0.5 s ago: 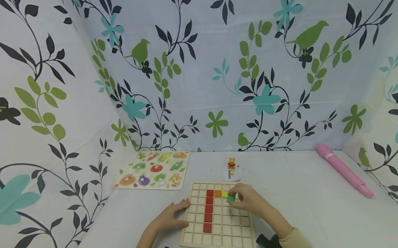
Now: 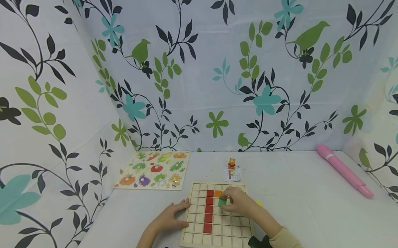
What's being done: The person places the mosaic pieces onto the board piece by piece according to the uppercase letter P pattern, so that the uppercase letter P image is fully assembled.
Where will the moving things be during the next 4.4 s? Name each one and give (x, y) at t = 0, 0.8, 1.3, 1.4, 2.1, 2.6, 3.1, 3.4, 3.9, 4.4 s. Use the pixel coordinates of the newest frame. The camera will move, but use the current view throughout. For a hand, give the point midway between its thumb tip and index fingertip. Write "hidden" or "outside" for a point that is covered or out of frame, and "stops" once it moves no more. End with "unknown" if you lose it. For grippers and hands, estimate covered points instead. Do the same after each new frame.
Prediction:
green square mosaic tile: (222, 203) (219, 209) stops
right hand: (217, 203) (213, 209) (213, 210) (213, 210) (213, 207) (236, 197) (253, 210) (255, 214) (254, 215) (255, 217)

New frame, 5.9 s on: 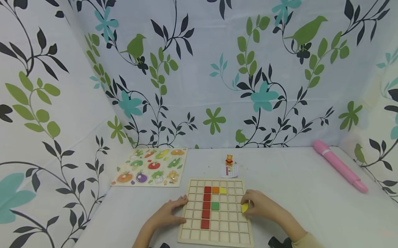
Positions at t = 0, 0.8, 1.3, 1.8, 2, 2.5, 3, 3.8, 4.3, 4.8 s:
yellow quarter-circle mosaic tile: (244, 207) (223, 205) stops
yellow square mosaic tile: (253, 200) (253, 200) (253, 200) (253, 200) (253, 200) (253, 200) (253, 199) (235, 193) (225, 197) (222, 198)
right hand: (237, 208) (218, 207) (217, 205) (221, 200) (227, 194) (248, 199) (250, 200) (231, 195) (220, 197) (219, 198)

